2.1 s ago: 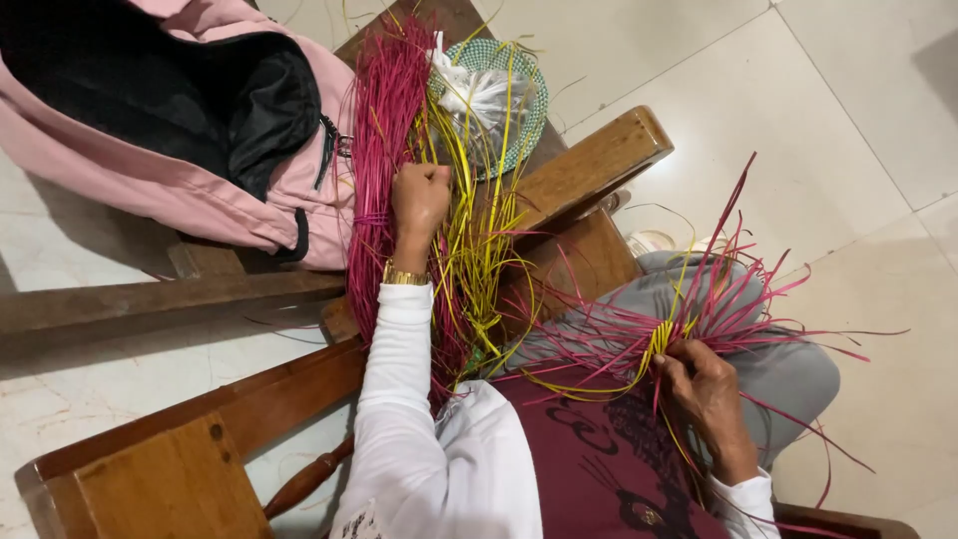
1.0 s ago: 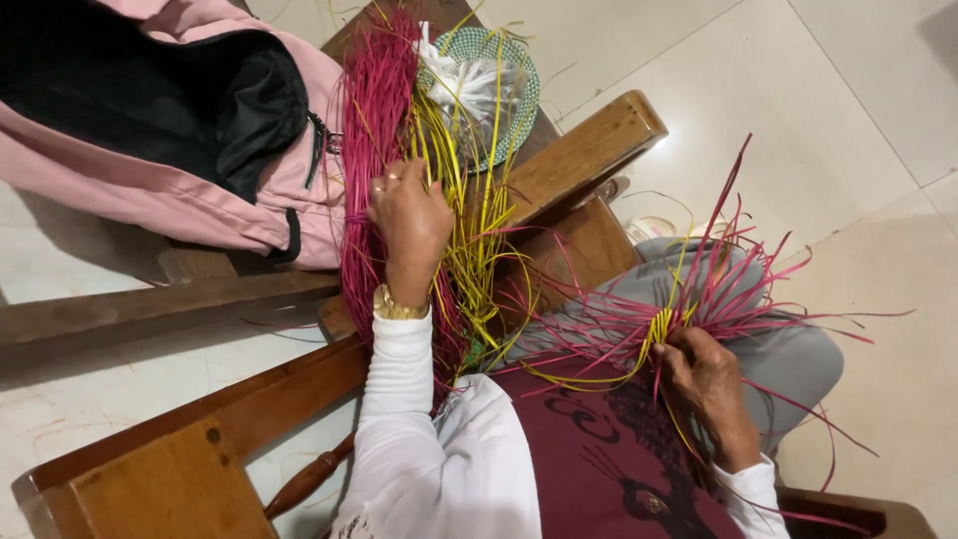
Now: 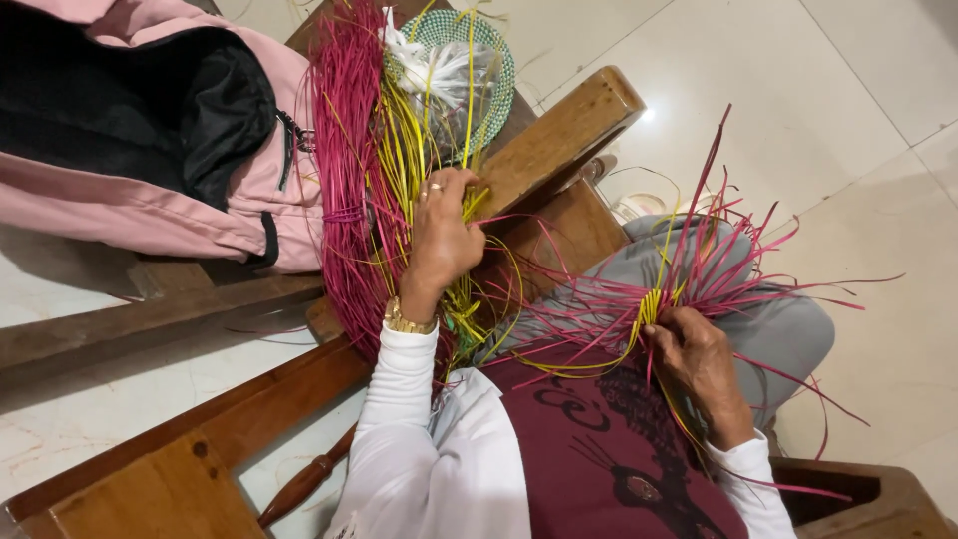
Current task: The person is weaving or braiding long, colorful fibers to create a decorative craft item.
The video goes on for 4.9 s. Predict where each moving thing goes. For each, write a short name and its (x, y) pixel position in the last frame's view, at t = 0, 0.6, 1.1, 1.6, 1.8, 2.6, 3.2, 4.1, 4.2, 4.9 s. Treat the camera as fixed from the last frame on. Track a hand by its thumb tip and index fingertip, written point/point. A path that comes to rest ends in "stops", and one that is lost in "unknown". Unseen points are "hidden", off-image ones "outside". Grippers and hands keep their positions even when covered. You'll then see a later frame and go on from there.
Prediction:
pink and yellow woven fiber piece: (650, 305) (650, 307) (651, 308) (652, 307) (654, 309) (747, 341) (724, 324) (792, 338) stops
long yellow fiber strand: hidden hidden hidden (464, 127) (465, 127) (814, 343) (757, 348) (765, 305) (784, 307) (748, 310)
left hand: (471, 228)/(477, 182) (446, 210)/(467, 198) (465, 195)/(463, 187) (467, 183)/(463, 194) (465, 180)/(468, 178) (745, 299)/(792, 306) (656, 308)/(660, 316) (653, 350)/(664, 356) (631, 352)/(637, 362) (644, 308)/(652, 306)
right hand: (648, 328)/(658, 325) (650, 329)/(660, 328) (649, 329)/(661, 325) (652, 330)/(663, 326) (654, 330)/(662, 326) (739, 347)/(765, 289) (887, 317)/(851, 335) (814, 279)/(820, 279) (890, 285)/(871, 292) (660, 312)/(663, 308)

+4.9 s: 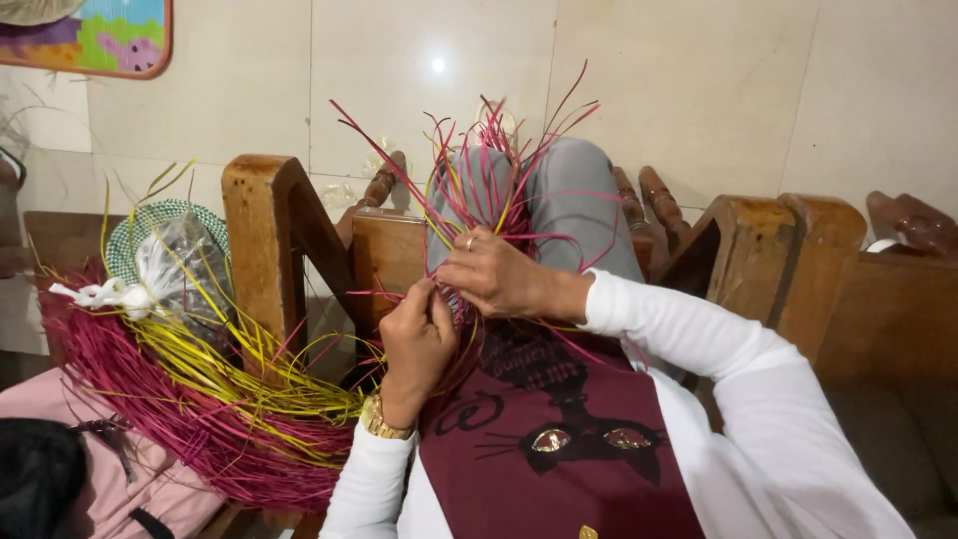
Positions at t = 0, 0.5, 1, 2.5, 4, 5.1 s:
pink and yellow woven fiber piece: (476, 240) (476, 240) (476, 240) (476, 240) (468, 265) (480, 259)
long yellow fiber strand: (501, 217) (481, 218) (425, 228) (325, 68) (506, 225) (582, 226)
left hand: (434, 294)/(438, 286) (410, 345)/(419, 346) (203, 459)/(210, 419) (413, 202)/(425, 204) (459, 247)/(457, 248) (472, 236)/(474, 245)
right hand: (452, 281)/(445, 280) (519, 150)/(531, 163) (641, 55)/(639, 60) (460, 192)/(460, 209) (480, 257)/(484, 258) (491, 236)/(495, 234)

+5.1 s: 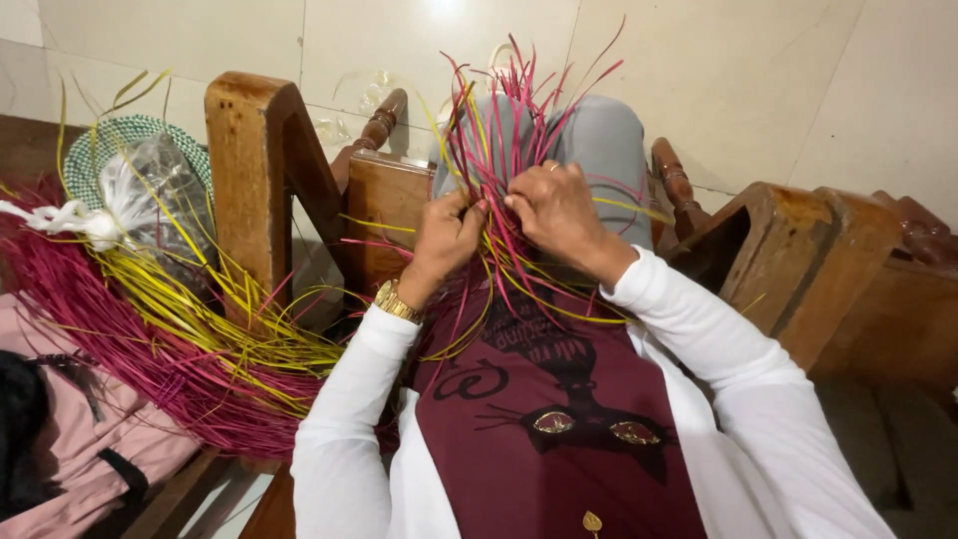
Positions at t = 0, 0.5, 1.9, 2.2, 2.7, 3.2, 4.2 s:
long yellow fiber strand: (606, 202) (473, 143) (548, 164) (589, 167) (585, 174) stops
left hand: (487, 200)/(487, 210) (477, 211)/(474, 206) (473, 200)/(456, 222) (470, 199)/(474, 208) (460, 195)/(468, 188) (469, 196)/(480, 188) (474, 197)/(478, 192)
right hand: (506, 202)/(510, 199) (472, 236)/(474, 231) (606, 97)/(601, 120) (495, 195)/(505, 194) (496, 210)/(494, 207) (498, 212)/(502, 213) (493, 220)/(502, 222)

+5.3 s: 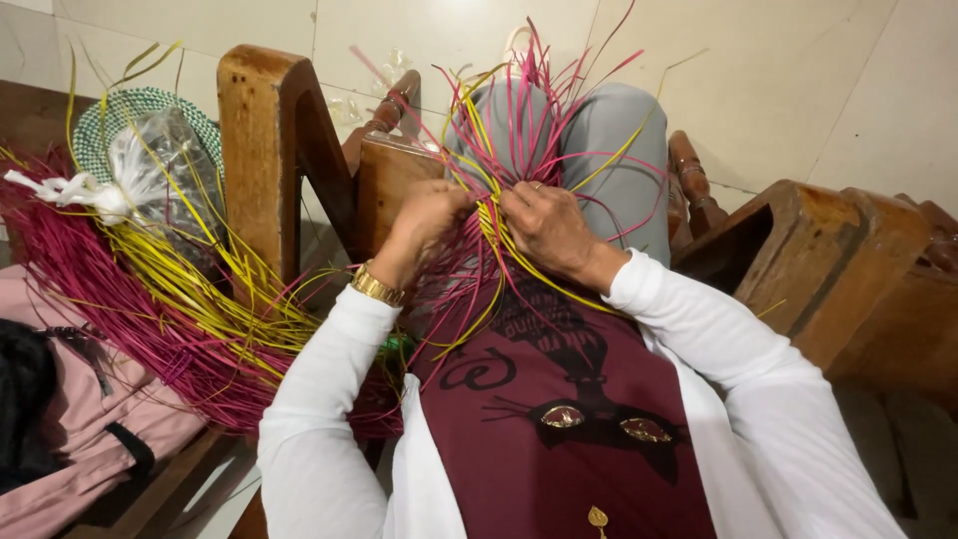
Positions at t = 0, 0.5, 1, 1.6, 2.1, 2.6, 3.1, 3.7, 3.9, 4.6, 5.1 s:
long yellow fiber strand: (605, 166) (622, 159) (626, 149) (619, 144) (613, 140) hidden hidden hidden hidden hidden hidden
left hand: (472, 201)/(468, 207) (499, 206)/(501, 202) (494, 205)/(495, 199) (487, 204)/(491, 200) (488, 198)/(495, 196) (480, 207)/(482, 213) (489, 198)/(496, 201) (490, 202)/(489, 208) (477, 181)/(475, 184) (482, 200)/(491, 206) (489, 203)/(491, 216)
right hand: (507, 212)/(509, 209) (506, 210)/(511, 213) (506, 201)/(509, 203) (502, 214)/(484, 211) (503, 198)/(498, 193) (472, 200)/(464, 169) (505, 214)/(501, 213) (502, 237)/(502, 234) (501, 235)/(504, 235) (492, 211)/(485, 195) (504, 202)/(494, 193)

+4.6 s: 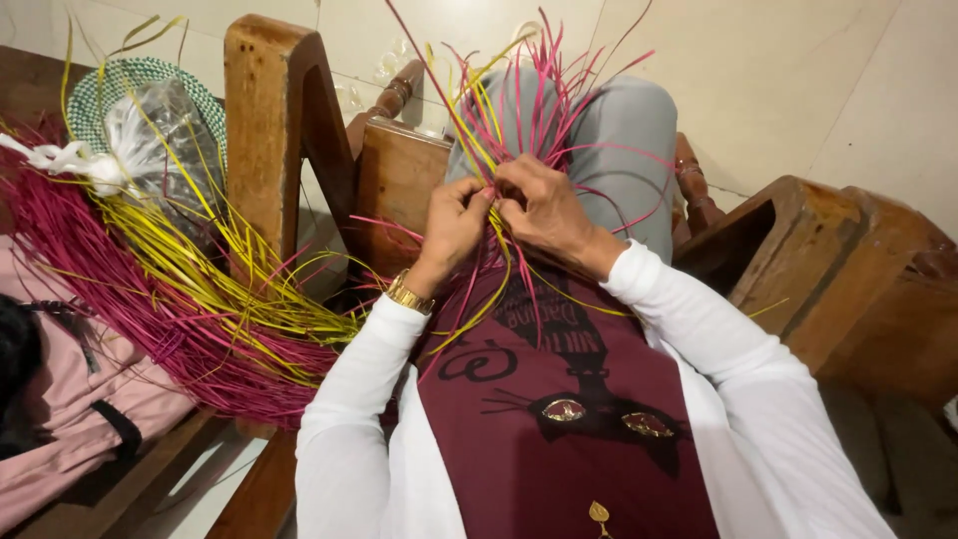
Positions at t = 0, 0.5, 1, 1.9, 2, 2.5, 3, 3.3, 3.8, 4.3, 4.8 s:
pink and yellow woven fiber piece: (495, 210) (499, 213) (494, 213) (498, 216) (495, 215) (491, 213) (492, 212) (487, 213) (482, 221) (483, 233) (480, 233)
left hand: (486, 189)/(495, 195) (493, 191)/(496, 204) (484, 198)/(493, 203) (491, 198)/(500, 199) (486, 193)/(495, 199) (484, 193)/(488, 197) (494, 185)/(494, 172) (457, 139)/(461, 136) (445, 117)/(420, 110) (271, 308)/(247, 280) (91, 366)/(82, 348)
right hand: (497, 199)/(491, 182) (509, 190)/(500, 180) (501, 203)/(476, 190) (502, 207)/(489, 207) (500, 211)/(489, 214) (493, 222)/(504, 222) (485, 237)/(499, 229) (484, 242)/(500, 232) (482, 251)/(497, 240) (496, 252)/(504, 247) (494, 254)/(496, 250)

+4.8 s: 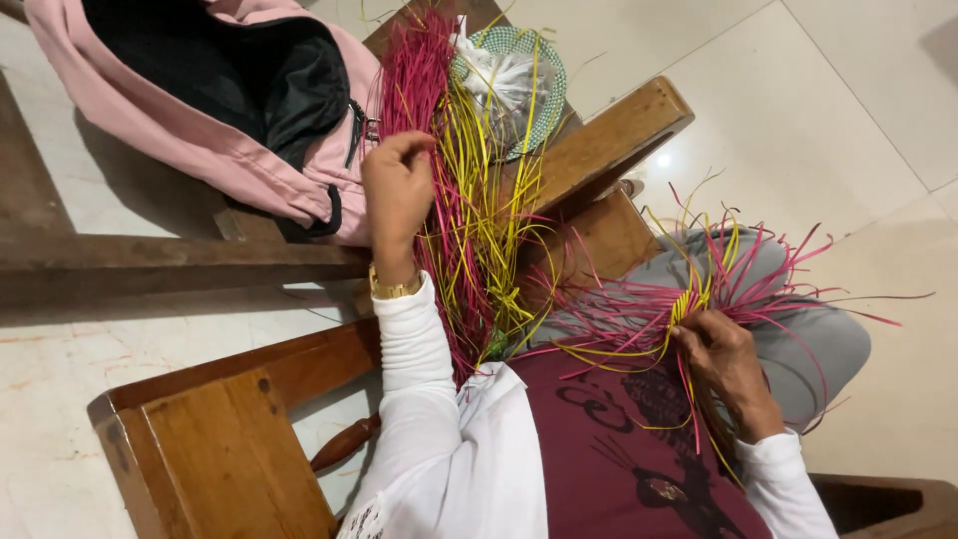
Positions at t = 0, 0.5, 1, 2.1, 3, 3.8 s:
pink and yellow woven fiber piece: (684, 307) (684, 306) (684, 305) (685, 306) (718, 311) (729, 312)
long yellow fiber strand: hidden hidden hidden (431, 96) (949, 354) (826, 385)
left hand: (430, 159)/(443, 146) (460, 165)/(471, 159) (473, 167)/(481, 167) (447, 125)/(455, 123) (709, 265)/(714, 261) (682, 287)/(691, 288)
right hand: (673, 331)/(677, 329) (673, 330)/(678, 328) (672, 331)/(676, 328) (676, 332)/(677, 328) (887, 311)/(840, 330) (709, 329)/(708, 335)

